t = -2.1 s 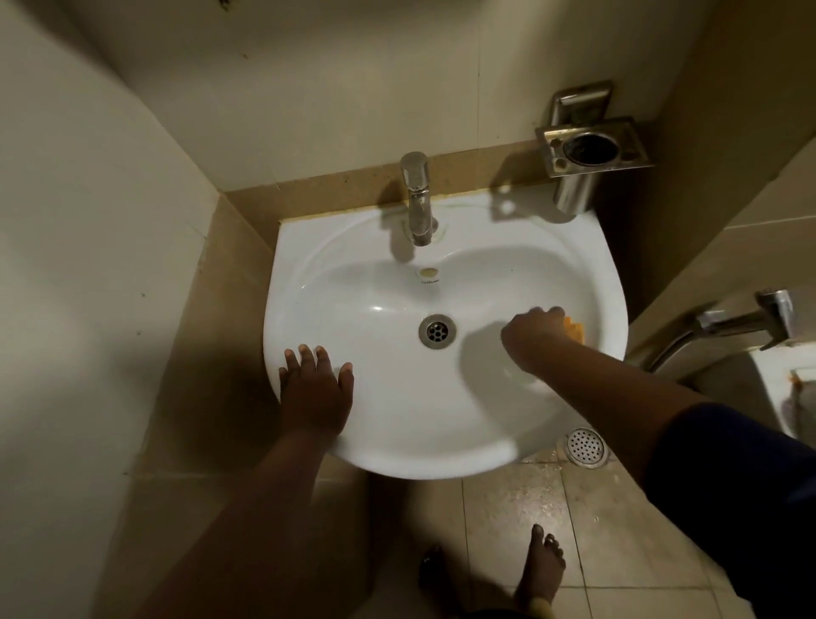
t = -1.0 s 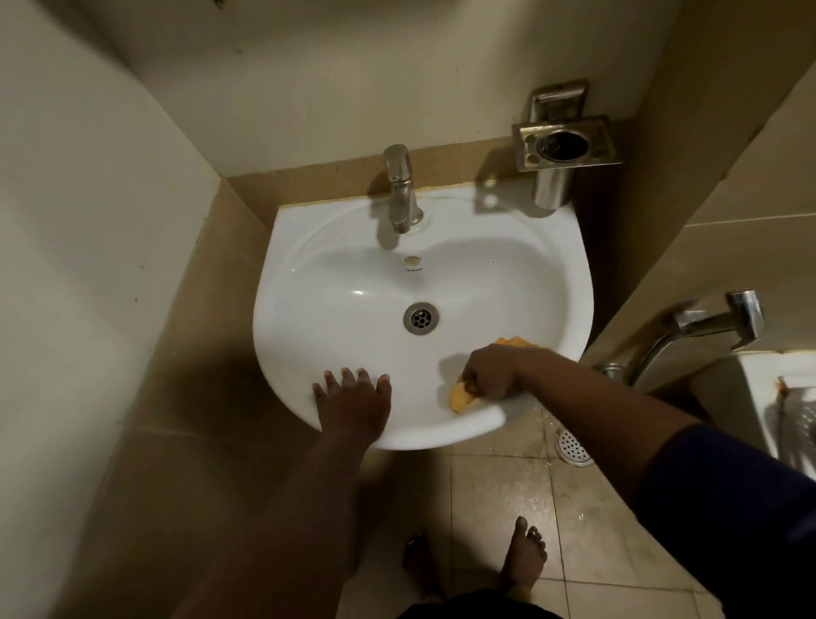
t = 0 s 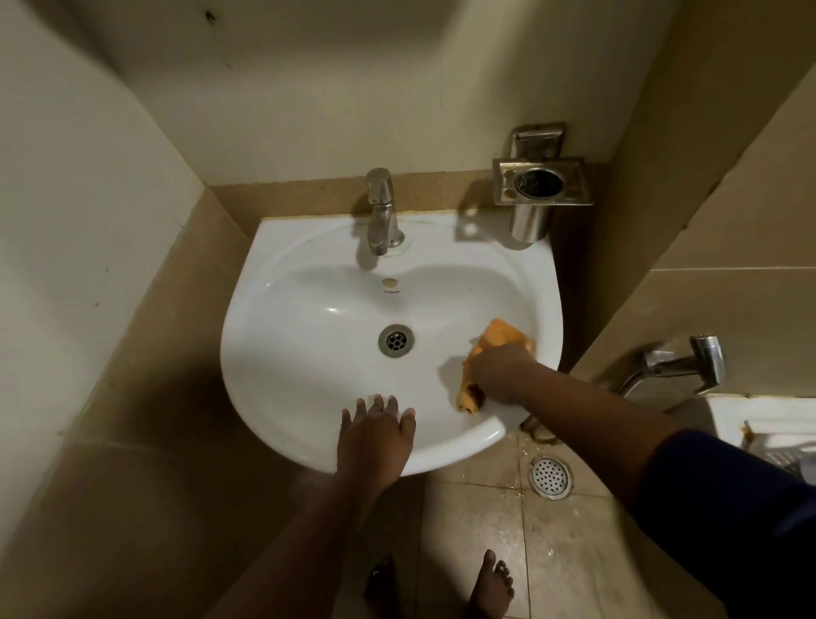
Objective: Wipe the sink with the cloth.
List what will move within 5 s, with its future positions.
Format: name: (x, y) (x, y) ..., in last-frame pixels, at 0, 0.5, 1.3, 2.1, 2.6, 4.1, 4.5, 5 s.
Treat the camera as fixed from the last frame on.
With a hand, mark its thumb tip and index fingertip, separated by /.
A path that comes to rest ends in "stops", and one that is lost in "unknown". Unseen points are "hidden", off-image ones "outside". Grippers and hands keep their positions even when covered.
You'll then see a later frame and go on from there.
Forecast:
orange cleaning cloth: (492, 357) (470, 308) (434, 309) (417, 390) (323, 326) (487, 289) (504, 364) (535, 298)
left hand: (408, 411)/(393, 394) (438, 408)/(419, 390) (438, 409)/(415, 384) (390, 403)/(361, 383) (326, 378)/(303, 357) (328, 387)/(312, 380) (326, 386)/(311, 369) (334, 389)/(314, 369)
right hand: (485, 369)/(483, 367) (464, 323)/(462, 311) (452, 324)/(449, 319) (419, 398)/(423, 403) (316, 333)/(317, 321) (478, 299)/(481, 293) (508, 375)/(508, 372) (528, 324)/(509, 312)

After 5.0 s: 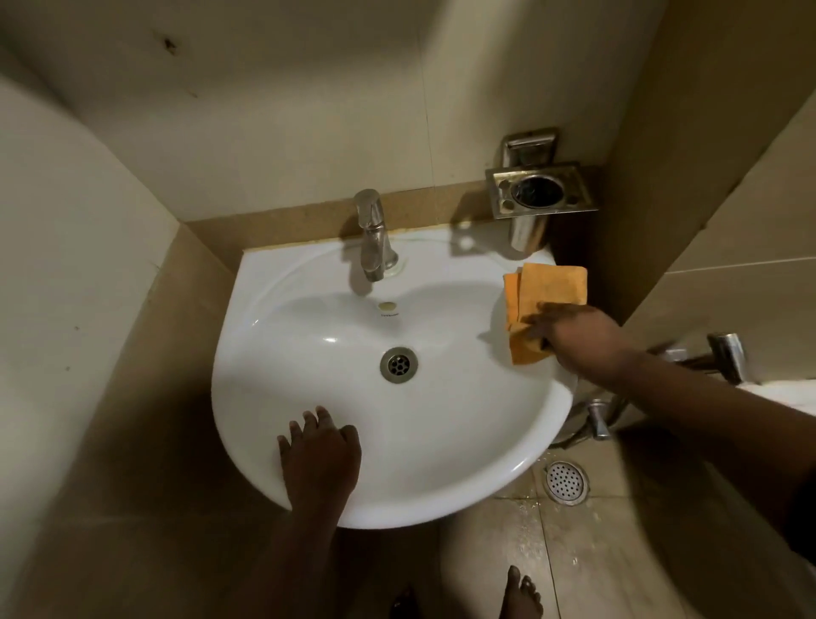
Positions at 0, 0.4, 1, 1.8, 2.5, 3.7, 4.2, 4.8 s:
orange cleaning cloth: (543, 309) (529, 426) (502, 459) (337, 487) (469, 480) (283, 486) (460, 482) (359, 243)
left hand: (340, 428)/(316, 407) (342, 430)/(323, 406) (439, 473)/(414, 427) (275, 491)/(274, 483) (403, 466)/(396, 435) (239, 435)/(242, 416) (320, 433)/(322, 409) (392, 156)/(355, 75)
right hand: (539, 338)/(517, 325) (506, 478)/(491, 459) (505, 508)/(486, 484) (319, 568)/(315, 546) (475, 530)/(452, 509) (298, 499)/(289, 481) (465, 487)/(456, 457) (386, 246)/(324, 184)

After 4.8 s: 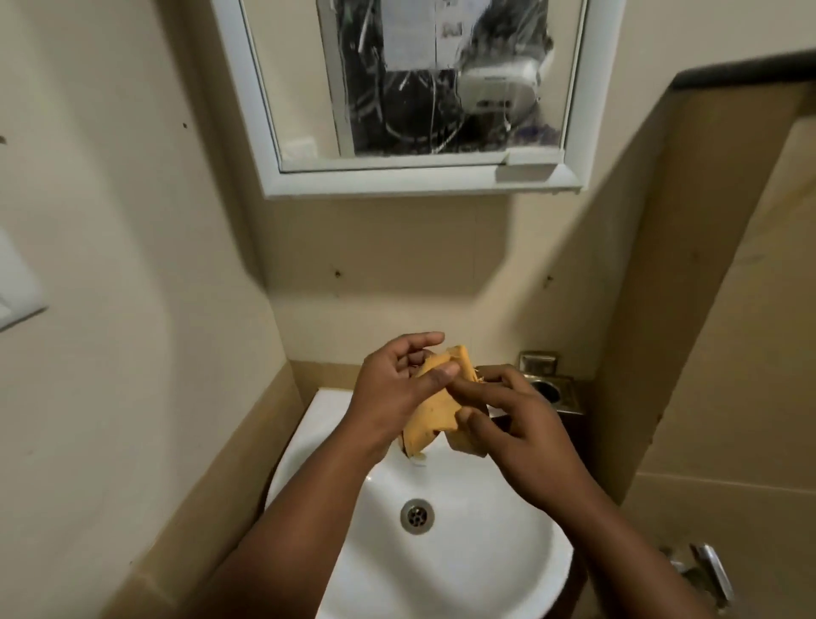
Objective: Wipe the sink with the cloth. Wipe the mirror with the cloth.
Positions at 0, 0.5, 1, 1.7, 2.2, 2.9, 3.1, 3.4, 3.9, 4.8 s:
orange cleaning cloth: (441, 405) (364, 251) (391, 20) outside outside outside outside outside outside outside
left hand: (460, 372)/(451, 341) (378, 186)/(379, 144) outside outside outside outside outside outside outside outside
right hand: (453, 409)/(435, 380) (352, 243)/(371, 209) outside outside outside outside outside outside outside outside

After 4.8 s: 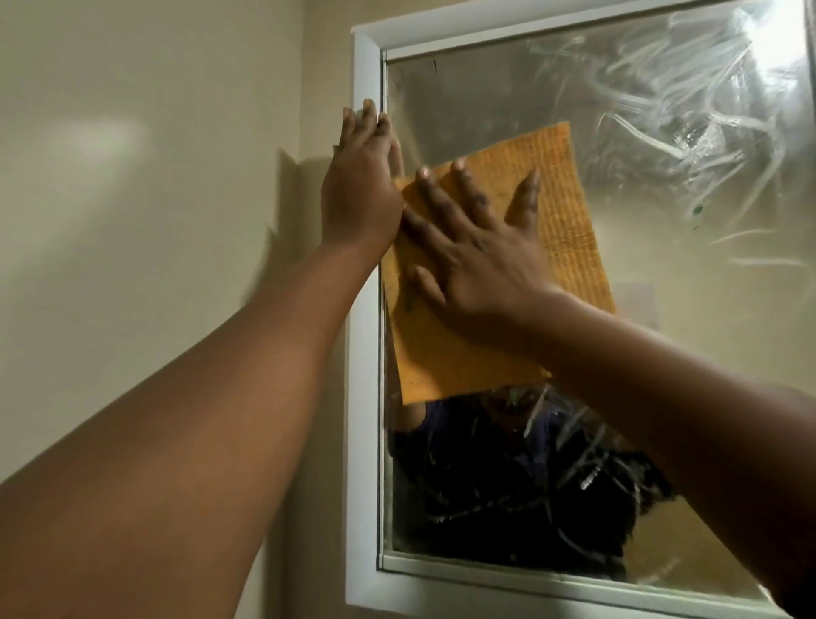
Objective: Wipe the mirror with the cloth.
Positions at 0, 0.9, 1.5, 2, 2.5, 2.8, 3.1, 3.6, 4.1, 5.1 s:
orange cleaning cloth: (495, 268) (486, 235) (529, 283) (539, 234) (641, 184) (590, 265) (495, 184) (676, 183) (568, 125) (684, 115)
left hand: (377, 151)/(376, 101) (366, 173)/(373, 126) (384, 185)/(380, 132) (397, 171)/(385, 121) (390, 178)/(388, 118) (391, 151)/(382, 113) (403, 138)/(387, 118) (393, 183)/(392, 120) (391, 170)/(386, 125) (399, 170)/(388, 129)
right hand: (403, 254)/(398, 179) (386, 208)/(380, 141) (449, 255)/(426, 199) (470, 180)/(468, 121) (574, 120)/(563, 75) (509, 239)/(496, 199) (421, 172)/(410, 122) (606, 129)/(616, 77) (493, 97)/(486, 50) (629, 66)/(630, 14)

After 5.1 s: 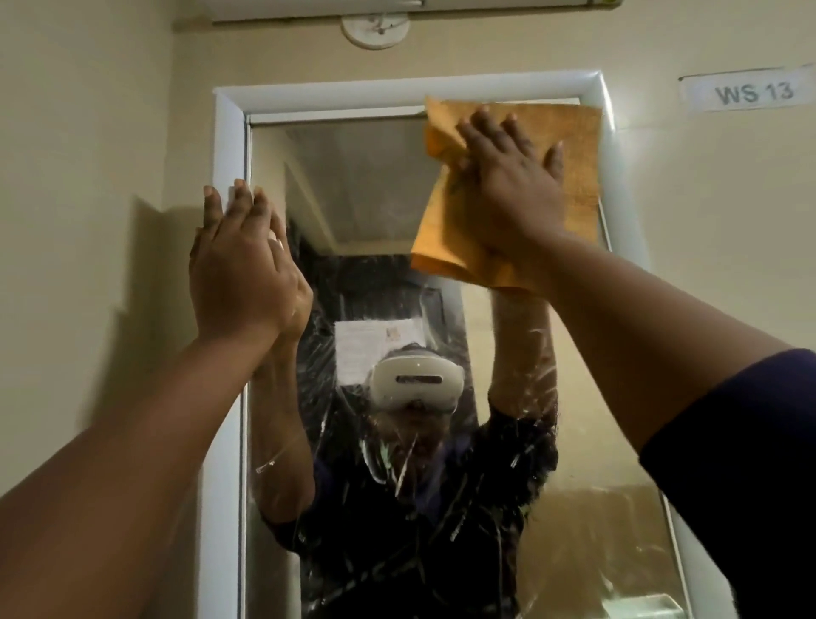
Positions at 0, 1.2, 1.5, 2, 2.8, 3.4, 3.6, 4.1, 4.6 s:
orange cleaning cloth: (513, 194) (573, 193) (579, 235) (462, 275) (423, 303) (397, 332) (386, 313) (390, 388) (406, 500)
left hand: (264, 230)/(254, 188) (269, 230)/(256, 190) (267, 231)/(255, 188) (268, 231)/(259, 188) (257, 226)/(256, 187) (249, 238)/(253, 207) (242, 243)/(249, 216) (239, 241)/(246, 216) (248, 275)/(248, 241)
right hand: (466, 153)/(465, 111) (519, 146)/(524, 106) (534, 189)/(544, 149) (398, 242)/(402, 189) (356, 272)/(356, 218) (318, 317)/(306, 256) (302, 298)/(297, 238) (314, 381)/(278, 326) (335, 521)/(295, 454)

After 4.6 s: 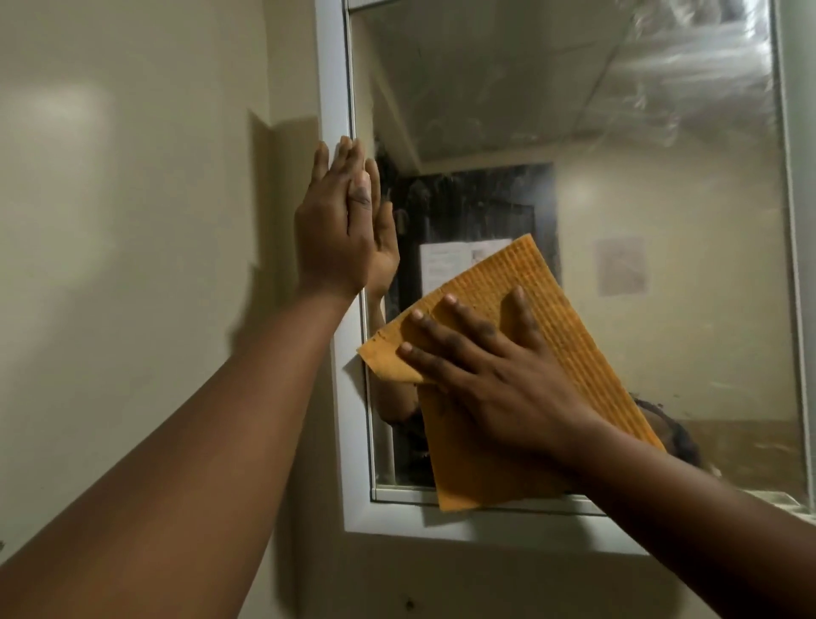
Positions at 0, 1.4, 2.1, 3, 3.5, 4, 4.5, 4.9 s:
orange cleaning cloth: (507, 380) (513, 406) (515, 441) (483, 435) (480, 487) (539, 518) (497, 509) (571, 522)
left hand: (359, 172)/(355, 140) (351, 260)/(355, 211) (358, 265)/(350, 219) (383, 268)/(352, 221) (384, 272)/(354, 224) (388, 292)/(352, 242) (401, 306)/(352, 255) (406, 303)/(358, 262)
right hand: (443, 392)/(406, 337) (443, 409)/(404, 358) (439, 436)/(416, 377) (422, 435)/(388, 377) (416, 497)/(380, 426) (480, 522)/(437, 459) (443, 509)/(420, 433) (506, 498)/(494, 423)

